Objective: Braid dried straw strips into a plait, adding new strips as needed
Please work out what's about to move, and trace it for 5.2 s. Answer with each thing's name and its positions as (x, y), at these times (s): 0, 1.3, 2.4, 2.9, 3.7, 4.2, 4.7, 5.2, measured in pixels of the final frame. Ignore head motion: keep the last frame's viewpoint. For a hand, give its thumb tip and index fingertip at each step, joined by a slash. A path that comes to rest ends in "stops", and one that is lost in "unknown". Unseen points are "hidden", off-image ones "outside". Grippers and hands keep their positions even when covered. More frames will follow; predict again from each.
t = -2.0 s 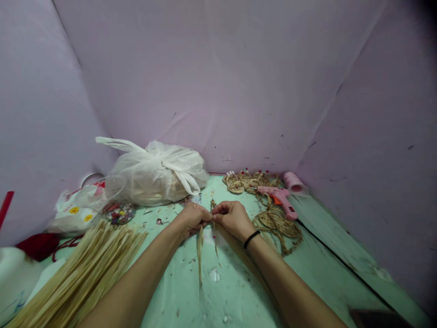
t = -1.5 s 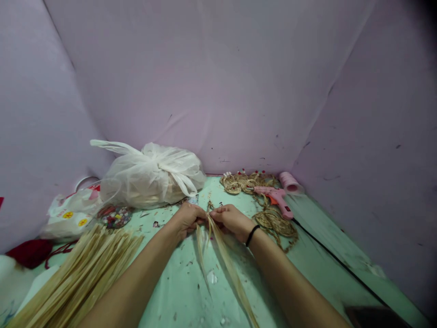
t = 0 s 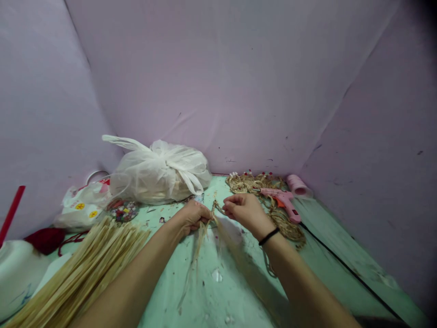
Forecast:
right hand: (221, 208)/(220, 211) (217, 223)/(217, 222) (215, 226)/(214, 233) (216, 218)/(213, 218) (217, 224)/(220, 224) (218, 225)/(215, 223) (221, 227)/(218, 230) (224, 216)/(224, 221)

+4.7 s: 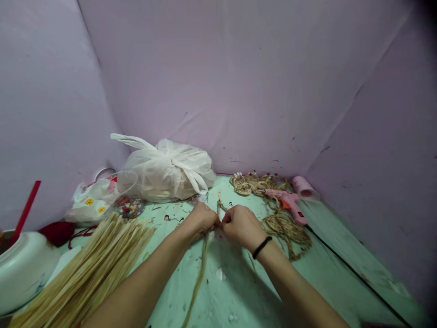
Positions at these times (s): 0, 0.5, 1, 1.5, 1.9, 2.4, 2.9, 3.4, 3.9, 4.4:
left hand: (218, 224)/(216, 224) (219, 220)/(212, 221) (215, 226)/(213, 230) (221, 232)/(219, 234) (218, 223)/(219, 227) (215, 227)/(213, 227) (217, 225)/(210, 224) (218, 225)/(214, 226) (206, 222)/(204, 227) (146, 224)/(148, 222)
right hand: (225, 227)/(222, 229) (229, 215)/(228, 221) (221, 224)/(223, 227) (223, 227)/(223, 227) (219, 226)/(220, 227) (226, 230)/(223, 234) (224, 236)/(226, 242) (218, 225)/(217, 227) stops

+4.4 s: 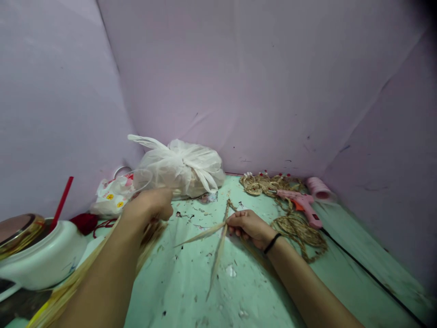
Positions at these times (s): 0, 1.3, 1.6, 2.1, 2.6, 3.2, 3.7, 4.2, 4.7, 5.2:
dried straw strip: hidden hidden hidden hidden hidden hidden hidden (146, 257) (169, 241) (197, 260)
left hand: (160, 219)/(162, 217) (229, 223)/(225, 226) (227, 223)/(232, 228) (228, 228)/(224, 224) (227, 223)/(218, 222) (215, 225)/(211, 231) (158, 228)/(158, 226) (167, 213)/(168, 216) (202, 199)/(202, 203) (225, 224)/(224, 226)
right hand: (227, 223)/(229, 228) (231, 224)/(231, 226) (229, 223)/(231, 225) (237, 229)/(236, 232) (235, 221)/(233, 223) (228, 225)/(230, 229) stops

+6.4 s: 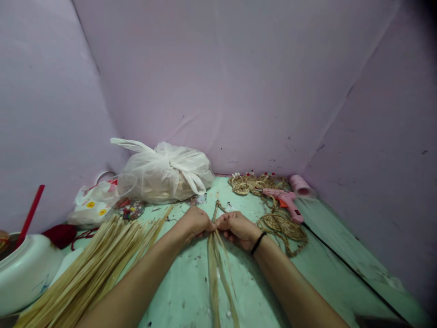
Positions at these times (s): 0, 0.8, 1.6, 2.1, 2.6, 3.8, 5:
dried straw strip: (226, 278) (228, 279) (231, 281) (231, 282) (235, 282) (223, 282) hidden
right hand: (217, 228)/(218, 228) (216, 228)/(218, 230) (220, 229)/(219, 230) (221, 231)/(220, 230) (223, 233)/(222, 234) (219, 229)/(220, 231) (231, 289)/(229, 295)

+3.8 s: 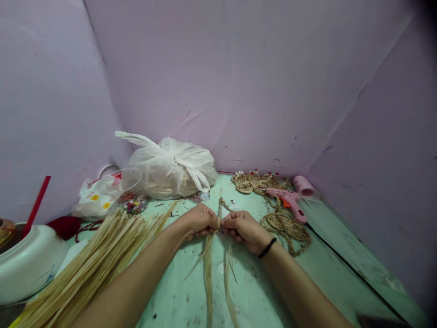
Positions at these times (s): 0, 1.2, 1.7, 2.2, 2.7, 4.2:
left hand: (219, 227)/(216, 228) (216, 227)/(213, 229) (217, 228)/(214, 230) (216, 228)/(214, 230) (216, 228)/(210, 228) (215, 233)/(215, 240)
right hand: (223, 226)/(224, 228) (235, 285)/(232, 291) (237, 292)/(234, 298) (236, 296)/(233, 302) (225, 222)/(223, 221) (220, 231)/(217, 233)

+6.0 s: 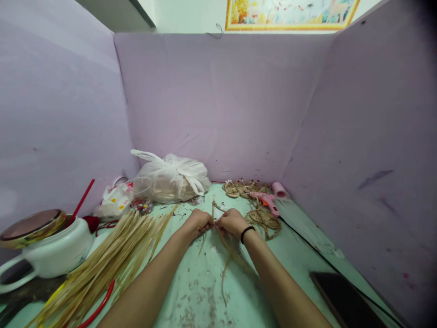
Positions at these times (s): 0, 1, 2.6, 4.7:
dried straw strip: hidden hidden (137, 246) (188, 247)
right hand: (218, 226)/(219, 230) (218, 220)/(218, 221) (215, 224)/(218, 226) (215, 224)/(217, 224)

